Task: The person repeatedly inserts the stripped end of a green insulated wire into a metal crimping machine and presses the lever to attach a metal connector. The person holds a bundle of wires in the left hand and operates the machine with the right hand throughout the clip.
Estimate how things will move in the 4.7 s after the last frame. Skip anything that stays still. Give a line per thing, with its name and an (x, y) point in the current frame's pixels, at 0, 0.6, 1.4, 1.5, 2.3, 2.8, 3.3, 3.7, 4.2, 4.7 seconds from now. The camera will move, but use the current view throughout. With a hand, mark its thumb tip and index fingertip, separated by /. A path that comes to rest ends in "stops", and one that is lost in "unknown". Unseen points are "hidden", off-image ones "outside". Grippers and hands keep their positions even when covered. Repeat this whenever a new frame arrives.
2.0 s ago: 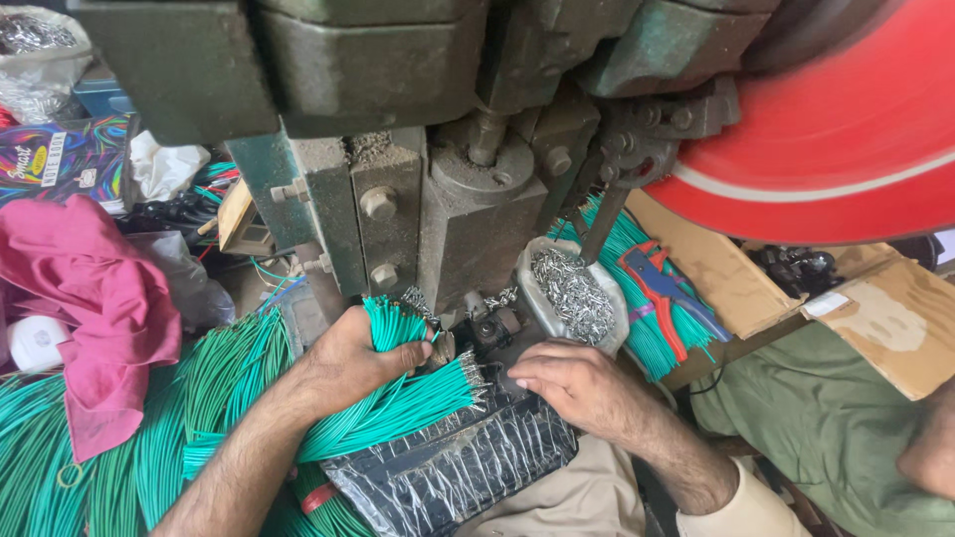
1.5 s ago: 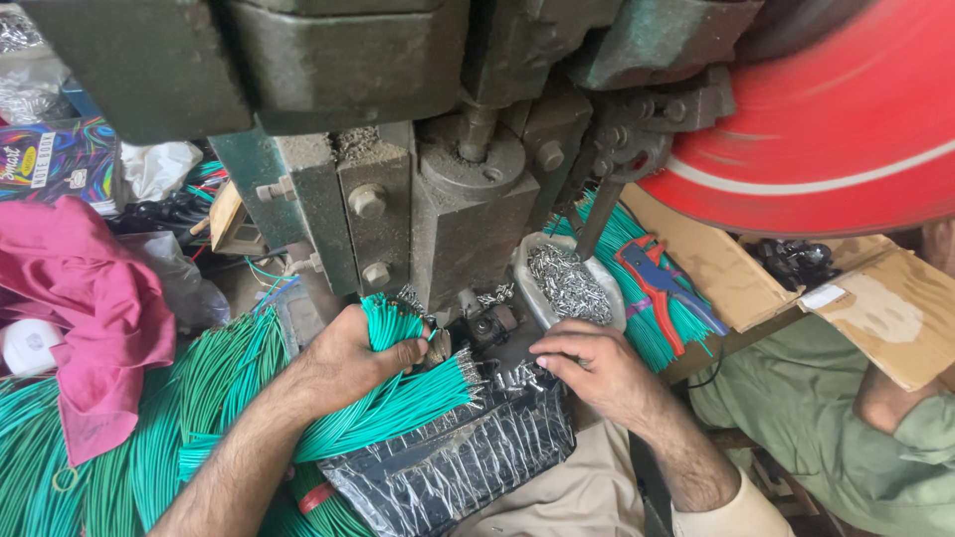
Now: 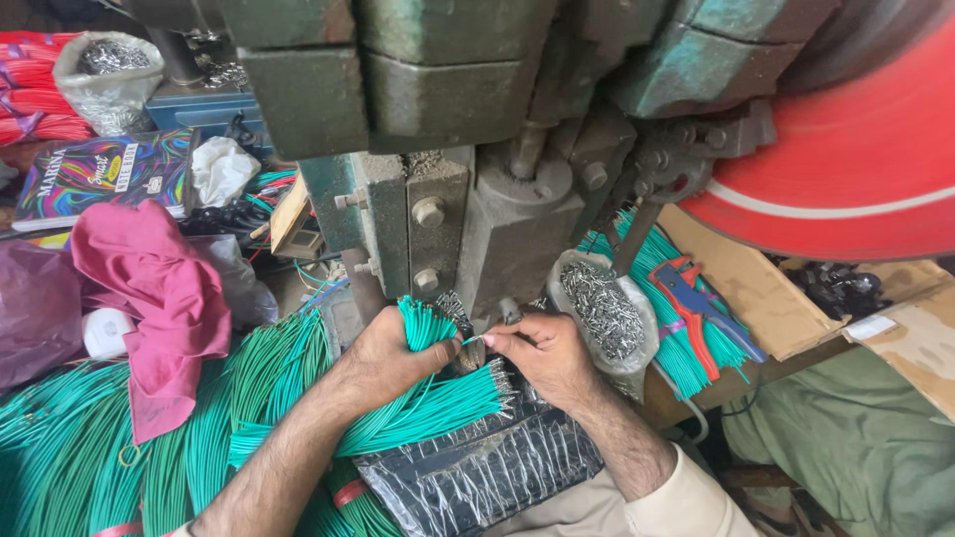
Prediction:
small metal connector: hidden (544, 373) (482, 339) (483, 340) hidden hidden hidden hidden hidden hidden
right hand: (492, 342)/(487, 336) (550, 370)/(547, 361) (492, 341)/(486, 336) (491, 342)/(486, 337) (555, 391)/(550, 380) (550, 352)/(540, 337) (497, 337)/(493, 332) (495, 341)/(492, 338) (500, 335)/(498, 323) (554, 379)/(559, 369)

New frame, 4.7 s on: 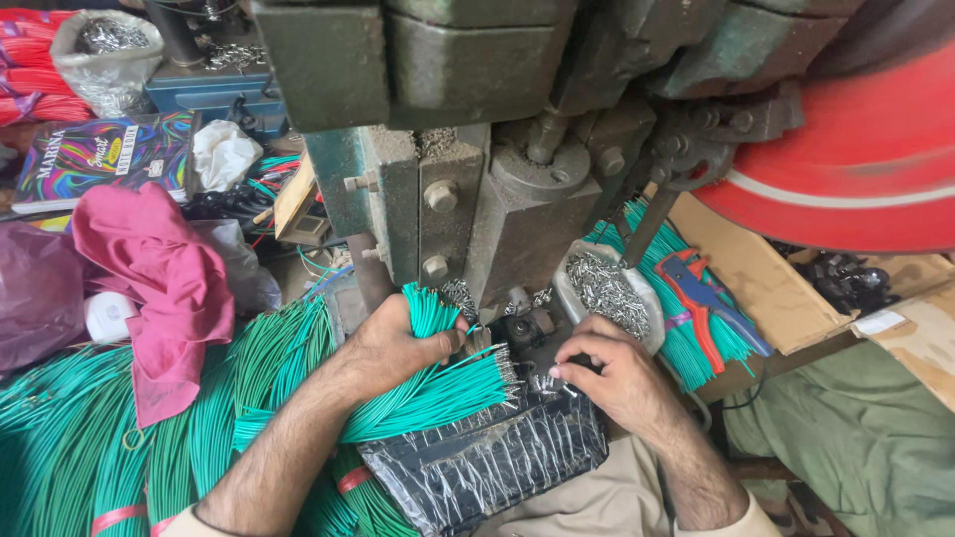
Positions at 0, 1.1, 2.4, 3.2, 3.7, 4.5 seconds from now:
left hand: (454, 342)/(462, 333) (461, 337)/(461, 335) (457, 341)/(453, 344) (468, 358)/(464, 345) (463, 350)/(456, 351) (457, 341)/(454, 342)
right hand: (557, 369)/(562, 359) (499, 330)/(495, 329) (502, 329)/(495, 324) (533, 358)/(525, 347) (538, 379)/(542, 367) (504, 330)/(499, 324)

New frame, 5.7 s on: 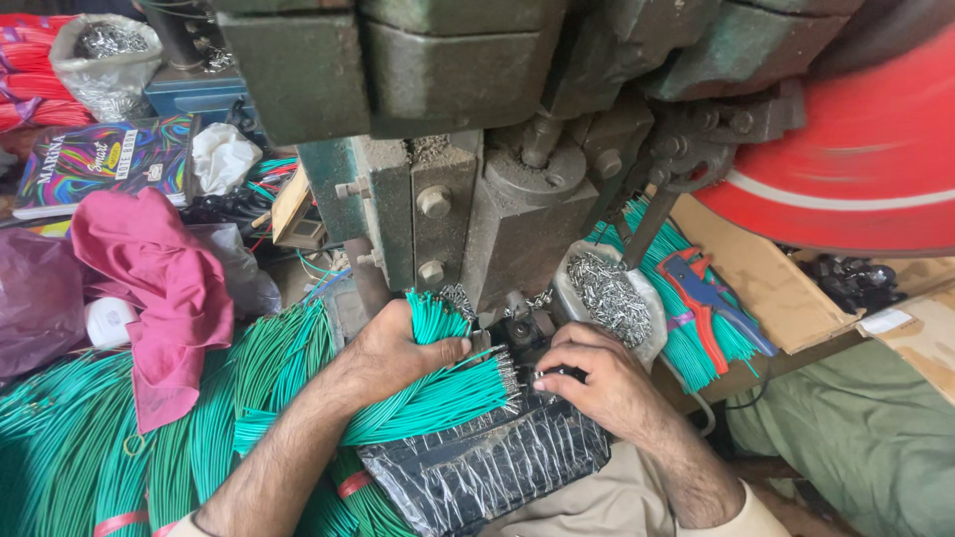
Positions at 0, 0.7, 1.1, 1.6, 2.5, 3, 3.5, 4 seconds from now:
right hand: (544, 386)/(547, 371) (501, 329)/(497, 325) (497, 332)/(492, 330) (557, 366)/(546, 355) (501, 330)/(495, 325) (503, 340)/(494, 331) (543, 362)/(539, 354) (512, 326)/(504, 320)

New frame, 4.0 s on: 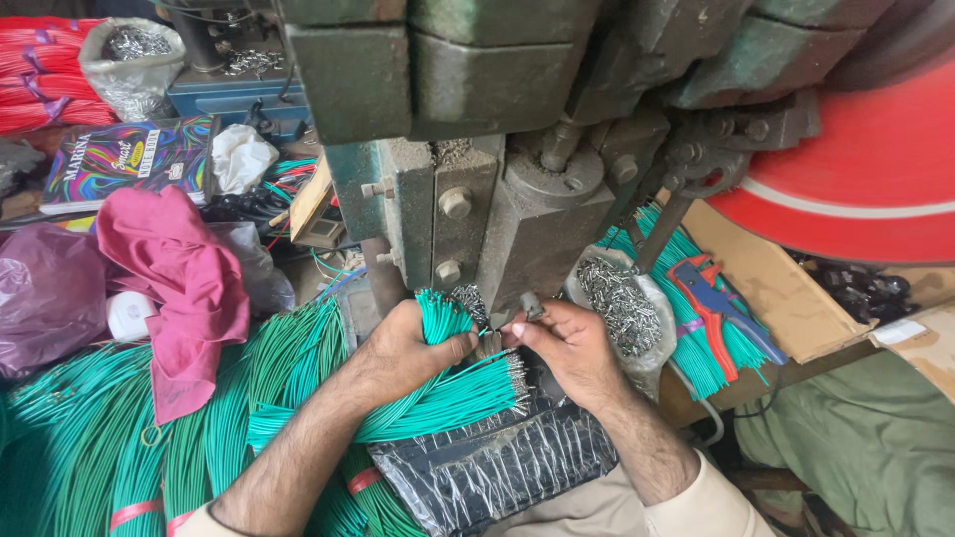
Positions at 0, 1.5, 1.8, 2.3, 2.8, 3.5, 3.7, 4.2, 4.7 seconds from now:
small metal connector: hidden hidden (530, 346) (496, 332) hidden hidden hidden hidden hidden
right hand: (521, 329)/(512, 323) (565, 401)/(558, 391) (537, 343)/(528, 336) (506, 335)/(501, 329) (547, 366)/(537, 356) (526, 336)/(516, 329) (510, 331)/(503, 328) (508, 342)/(501, 334) (619, 330)/(607, 308)

